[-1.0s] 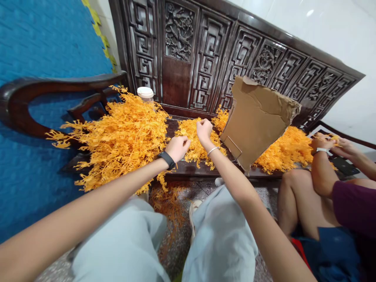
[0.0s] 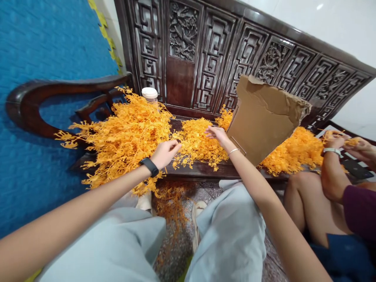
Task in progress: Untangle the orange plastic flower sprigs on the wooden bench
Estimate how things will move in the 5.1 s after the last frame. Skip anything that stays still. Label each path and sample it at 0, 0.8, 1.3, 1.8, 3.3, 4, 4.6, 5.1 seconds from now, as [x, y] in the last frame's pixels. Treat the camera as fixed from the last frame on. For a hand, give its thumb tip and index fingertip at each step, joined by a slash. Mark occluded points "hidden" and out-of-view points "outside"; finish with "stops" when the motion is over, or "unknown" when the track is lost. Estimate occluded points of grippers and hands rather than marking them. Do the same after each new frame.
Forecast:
orange plastic flower sprig: [177, 150] [182, 155] [189, 155] [188, 155] [182, 165] [182, 161] [183, 152] [191, 167]
left hand: [183, 146]/[177, 153] [186, 148]/[180, 154] [194, 149]/[189, 156] [196, 140]/[194, 148] [186, 160]/[177, 165] [186, 156]/[178, 161] [189, 143]/[184, 149] [198, 153]/[193, 161]
right hand: [208, 128]/[206, 131] [203, 139]/[202, 139] [206, 134]/[207, 137] [205, 126]/[205, 129] [203, 136]/[203, 137] [192, 147]/[191, 147] [194, 131]/[193, 133] [213, 121]/[211, 122]

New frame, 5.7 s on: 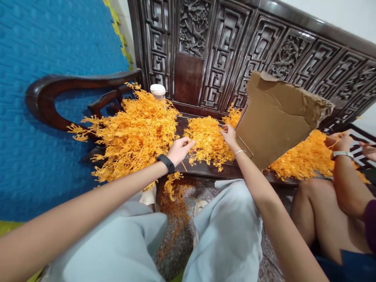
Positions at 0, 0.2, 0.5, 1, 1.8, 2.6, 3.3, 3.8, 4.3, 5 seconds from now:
orange plastic flower sprig: [183, 158] [181, 156] [181, 152] [182, 148] [193, 155] [182, 144] [187, 154] [194, 156] [196, 149] [195, 155]
left hand: [196, 142]/[193, 147] [190, 140]/[187, 144] [188, 139]/[184, 141] [189, 138]/[187, 141] [199, 135]/[198, 141] [187, 130]/[189, 140] [195, 137]/[195, 147] [202, 138]/[203, 147] [201, 130]/[204, 140] [206, 135]/[208, 147]
right hand: [220, 130]/[221, 127] [213, 122]/[213, 125] [187, 139]/[192, 140] [196, 139]/[198, 140] [224, 123]/[222, 125] [208, 116]/[200, 129] [205, 124]/[205, 126] [209, 124]/[208, 127] [211, 113]/[209, 116] [218, 126]/[218, 130]

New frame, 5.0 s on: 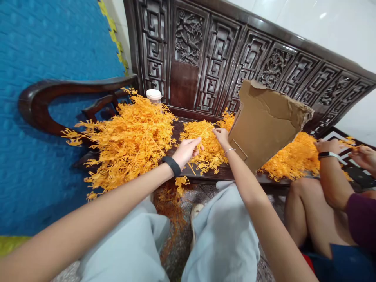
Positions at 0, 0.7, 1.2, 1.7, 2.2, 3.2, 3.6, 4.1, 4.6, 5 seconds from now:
orange plastic flower sprig: [192, 157] [187, 151] [185, 155] [182, 154] [194, 159] [185, 148] [185, 145] [186, 148] [190, 152] [192, 149]
left hand: [202, 139]/[204, 150] [190, 136]/[193, 144] [190, 136]/[193, 144] [190, 137]/[192, 145] [199, 144]/[200, 151] [189, 138]/[194, 140] [189, 136]/[193, 136] [192, 138]/[189, 146] [196, 141]/[192, 147] [195, 139]/[193, 144]
right hand: [213, 130]/[213, 133] [197, 135]/[193, 133] [195, 133]/[197, 135] [204, 136]/[203, 138] [204, 133]/[206, 135] [196, 131]/[197, 142] [193, 141]/[193, 141] [200, 144]/[200, 143] [202, 136]/[203, 138] [201, 132]/[202, 135]

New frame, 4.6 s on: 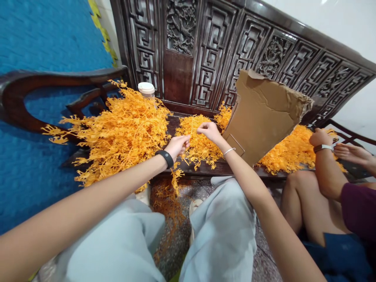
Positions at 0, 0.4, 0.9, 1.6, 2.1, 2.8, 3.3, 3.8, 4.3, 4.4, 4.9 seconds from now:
orange plastic flower sprig: [185, 147] [187, 144] [177, 147] [168, 140] [168, 139] [182, 140] [172, 139] [165, 137] [167, 135] [166, 135] [160, 132]
left hand: [191, 136]/[187, 143] [189, 134]/[188, 139] [185, 135]/[179, 144] [170, 130]/[167, 139] [169, 129]/[166, 137] [187, 127]/[183, 137] [174, 129]/[170, 141] [166, 126]/[164, 137] [167, 124]/[165, 135] [167, 124]/[165, 135] [159, 118]/[158, 129]
right hand: [198, 131]/[198, 133] [196, 127]/[197, 129] [214, 129]/[213, 129] [192, 131]/[193, 139] [193, 141]/[195, 139] [203, 127]/[204, 128] [223, 131]/[222, 131] [205, 128]/[202, 124] [194, 137]/[191, 136] [195, 136]/[194, 135] [201, 139]/[199, 137]

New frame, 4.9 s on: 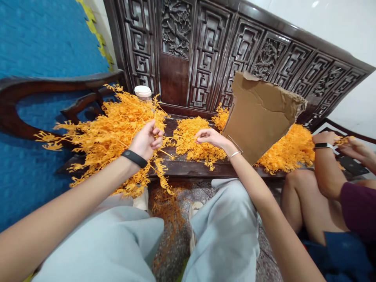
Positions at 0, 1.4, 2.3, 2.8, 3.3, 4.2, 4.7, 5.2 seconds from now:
orange plastic flower sprig: [156, 136] [153, 135] [154, 134] [154, 135] [173, 139] [160, 136] [160, 137] [154, 137]
left hand: [156, 121]/[154, 132] [153, 120]/[149, 134] [148, 115]/[149, 128] [151, 119]/[150, 130] [174, 126]/[171, 137] [158, 121]/[159, 132] [156, 120]/[157, 130] [149, 118]/[152, 129]

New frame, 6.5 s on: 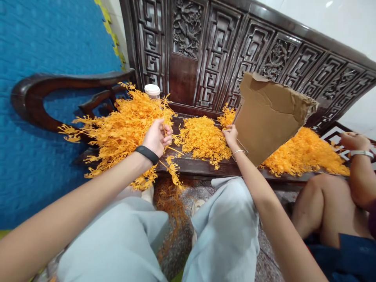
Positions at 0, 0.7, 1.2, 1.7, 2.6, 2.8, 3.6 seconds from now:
orange plastic flower sprig: [165, 134] [167, 132] [172, 135] [178, 137] [170, 126] [170, 133] [186, 132]
left hand: [165, 120]/[167, 128] [162, 116]/[166, 125] [170, 120]/[172, 128] [178, 124]/[180, 131] [170, 116]/[172, 125] [166, 119]/[169, 126] [191, 123]/[190, 136]
right hand: [225, 130]/[226, 127] [189, 141]/[183, 134] [191, 134]/[191, 136] [195, 130]/[195, 133] [216, 127]/[213, 123] [213, 133]/[211, 124] [185, 128]/[180, 147]

